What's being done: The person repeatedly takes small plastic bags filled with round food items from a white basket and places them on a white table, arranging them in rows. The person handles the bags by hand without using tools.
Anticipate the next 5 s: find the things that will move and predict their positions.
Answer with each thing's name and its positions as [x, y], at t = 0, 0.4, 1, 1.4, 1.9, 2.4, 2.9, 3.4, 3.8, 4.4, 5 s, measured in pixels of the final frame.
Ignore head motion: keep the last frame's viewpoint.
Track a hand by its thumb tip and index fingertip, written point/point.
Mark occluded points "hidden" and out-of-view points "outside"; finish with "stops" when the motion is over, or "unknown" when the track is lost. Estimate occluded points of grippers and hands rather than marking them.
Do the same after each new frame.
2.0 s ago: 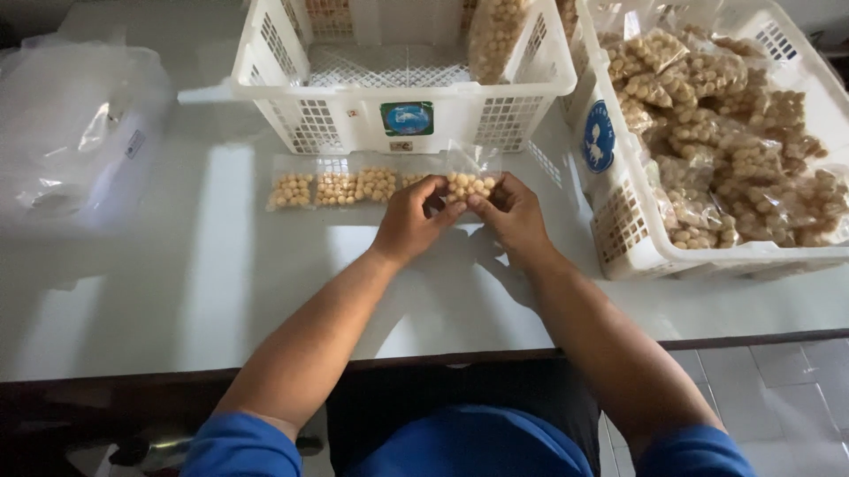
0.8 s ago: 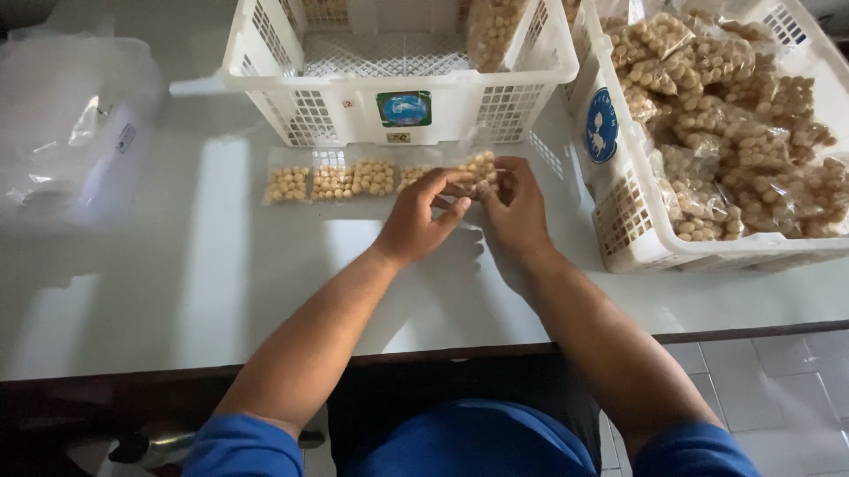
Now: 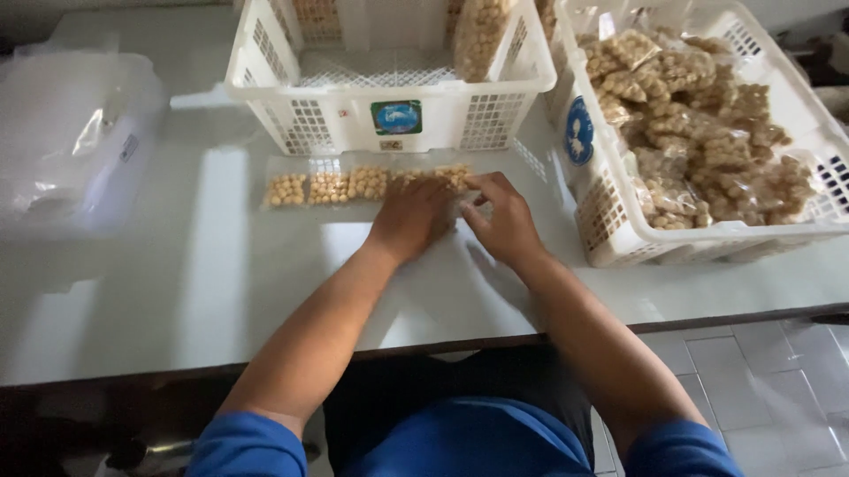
small clear bag of round snacks: hidden hidden hidden [670, 161] [462, 186] [453, 181] [433, 213] [278, 223] [284, 215] [308, 207] [305, 211]
left hand: [450, 217]/[447, 196] [467, 229]/[461, 185] [469, 231]/[461, 186] [473, 226]/[476, 195] [465, 194]/[453, 206] [458, 188]/[462, 175] [432, 217]/[426, 189] [268, 222]/[239, 183] [296, 209]/[275, 176] [316, 198]/[300, 165] [289, 188]/[277, 160]
right hand: [463, 204]/[464, 178] [624, 173]/[624, 154] [820, 167]/[838, 163] [652, 155]/[660, 139] [468, 201]/[475, 173] [465, 195]/[463, 192] [458, 208]/[464, 189] [445, 216]/[442, 198] [440, 243]/[427, 216] [616, 182]/[624, 184] [632, 162]/[653, 156]

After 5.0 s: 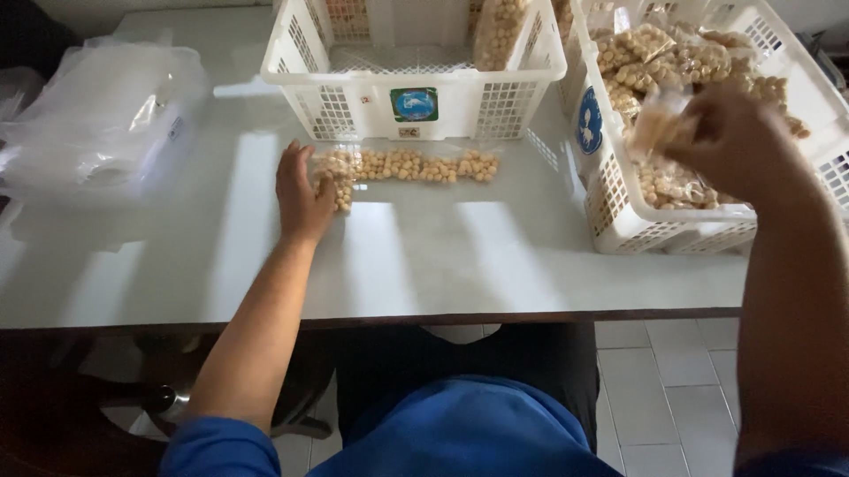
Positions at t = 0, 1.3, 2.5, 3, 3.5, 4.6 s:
small clear bag of round snacks: [659, 126] [459, 180] [374, 182] [369, 192] stops
left hand: [323, 175]/[313, 148] [467, 201]/[452, 187] [368, 193]/[352, 163] [396, 200]/[394, 192] [458, 231]/[447, 239] [468, 205]/[463, 202]
right hand: [659, 153]/[682, 147] [477, 191]/[486, 187] [475, 207]/[474, 186] [504, 219]/[496, 204] [671, 163]/[701, 189] [478, 182]/[480, 180]

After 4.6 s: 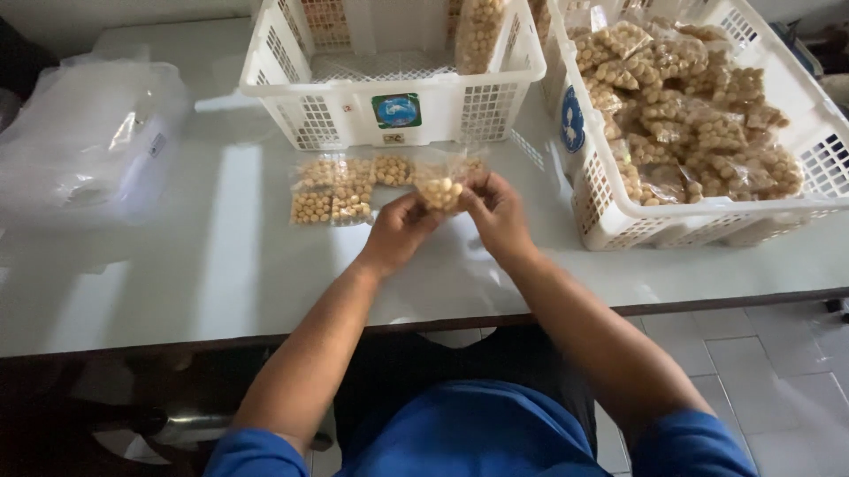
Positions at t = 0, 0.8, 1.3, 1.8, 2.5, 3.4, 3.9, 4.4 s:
small clear bag of round snacks: [439, 187] [437, 200] [429, 187] [440, 201] [394, 202] [389, 196] stops
small clear bag of round snacks: hidden hidden hidden hidden hidden [641, 115] [461, 216] [470, 207]
left hand: [450, 212]/[446, 209] [441, 203]/[430, 215] [439, 201]/[430, 200] [432, 211]/[426, 180] [401, 211]/[400, 205] [426, 215]/[427, 211] [462, 231]/[458, 221] [453, 222]/[458, 212]
right hand: [460, 188]/[462, 186] [442, 205]/[446, 211] [449, 206]/[455, 204] [445, 213]/[454, 190] [503, 201]/[498, 192] [666, 120]/[667, 97] [474, 212]/[485, 182] [461, 223]/[465, 203]

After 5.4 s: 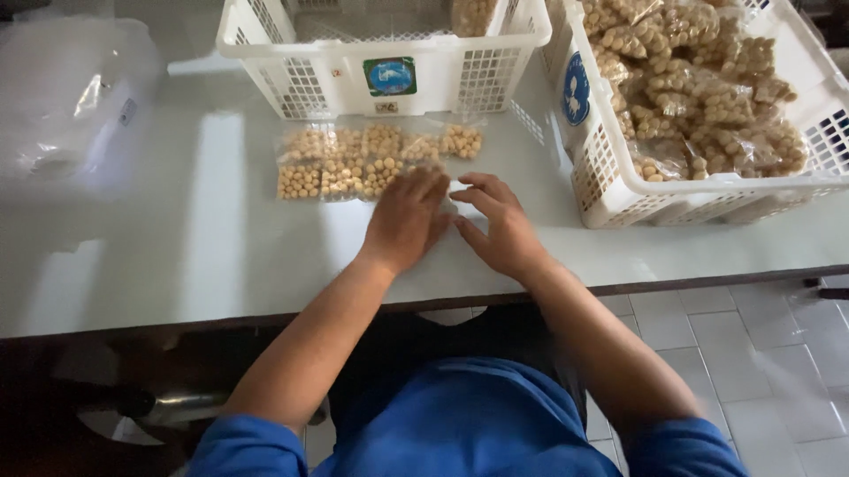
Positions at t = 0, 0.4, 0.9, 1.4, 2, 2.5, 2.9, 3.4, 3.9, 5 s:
small clear bag of round snacks: hidden hidden hidden [676, 43] [454, 193] [463, 189] [463, 189] [464, 192] [450, 189] [470, 184]
left hand: [449, 213]/[445, 180] [453, 224]/[444, 174] [455, 226]/[444, 173] [457, 220]/[452, 185] [464, 210]/[446, 218] [464, 207]/[452, 221] [463, 205]/[455, 215] [459, 202]/[451, 210] [452, 199]/[443, 208] [462, 225]/[465, 205]
right hand: [457, 218]/[451, 195] [628, 101]/[628, 94] [655, 132]/[658, 126] [697, 45]/[753, 5] [465, 208]/[476, 191] [474, 199]/[470, 203] [467, 205]/[467, 206] [463, 207]/[465, 205] [468, 205]/[483, 194] [469, 232]/[469, 212]

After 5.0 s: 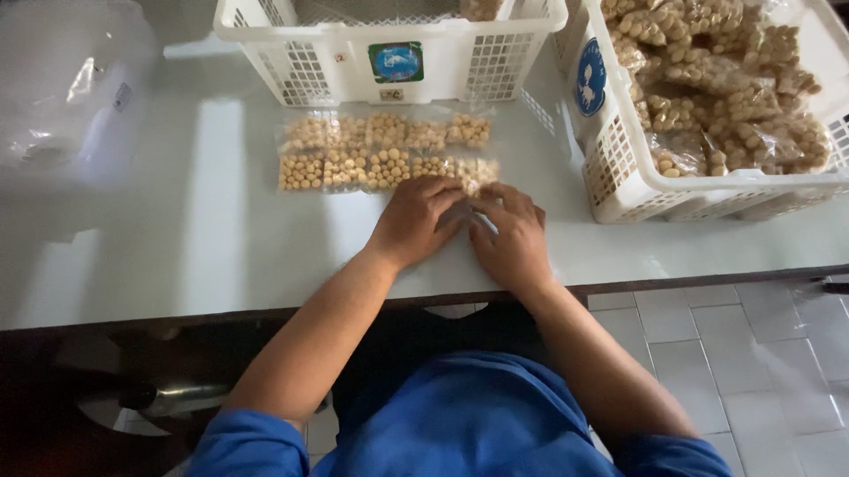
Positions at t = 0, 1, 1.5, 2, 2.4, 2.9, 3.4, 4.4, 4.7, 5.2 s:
small clear bag of round snacks: hidden hidden hidden hidden [748, 73] [472, 190] [463, 198] [469, 173] [489, 183] [431, 223]
left hand: [464, 215]/[468, 195] [461, 226]/[462, 199] [465, 226]/[473, 194] [464, 227]/[470, 201] [467, 230]/[477, 204] [473, 209]/[457, 209] [474, 192]/[455, 209] [463, 197]/[461, 189] [463, 195]/[456, 173] [420, 219]/[419, 203]
right hand: [471, 222]/[471, 201] [476, 211]/[482, 167] [707, 82]/[700, 99] [738, 120]/[779, 154] [743, 79]/[793, 54] [473, 200]/[482, 199] [477, 203]/[484, 186] [470, 199]/[479, 189] [480, 199]/[491, 194] [471, 206]/[479, 180]

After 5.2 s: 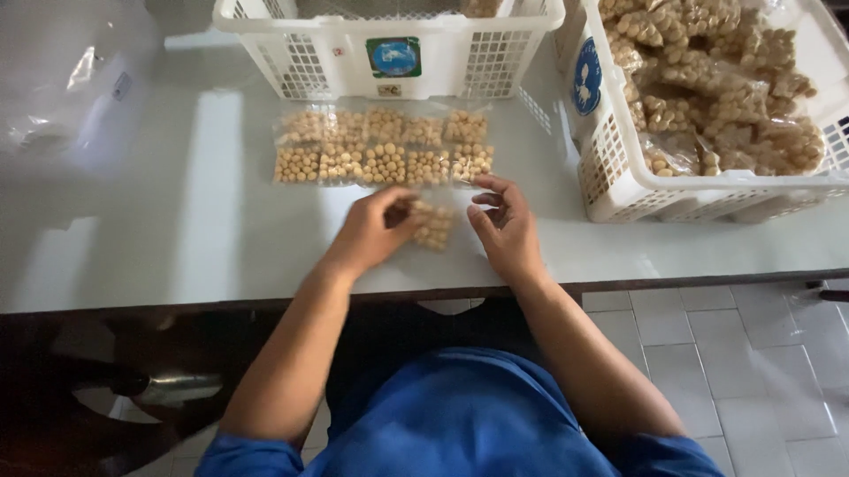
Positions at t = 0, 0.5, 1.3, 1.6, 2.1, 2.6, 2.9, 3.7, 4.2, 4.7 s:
small clear bag of round snacks: [431, 224] [292, 211] [284, 196] [284, 197] [277, 195] stops
small clear bag of round snacks: hidden hidden hidden [684, 81] [596, 152] [459, 191] [458, 193] [461, 197] [457, 199] [449, 188]
left hand: [421, 220]/[420, 204] [279, 205]/[248, 166] [297, 206]/[281, 180] [291, 207]/[281, 182] [379, 232]/[376, 205] [448, 193]/[448, 193] [451, 200]/[448, 193] [450, 197]/[449, 206] [447, 203]/[446, 207] [440, 198]/[432, 198]
right hand: [472, 208]/[480, 181] [483, 231]/[485, 189] [648, 136]/[649, 136] [691, 91]/[701, 62] [579, 162]/[603, 140] [475, 195]/[473, 201] [471, 193]/[468, 201] [477, 195]/[473, 203] [471, 198]/[469, 201] [458, 208]/[462, 209]

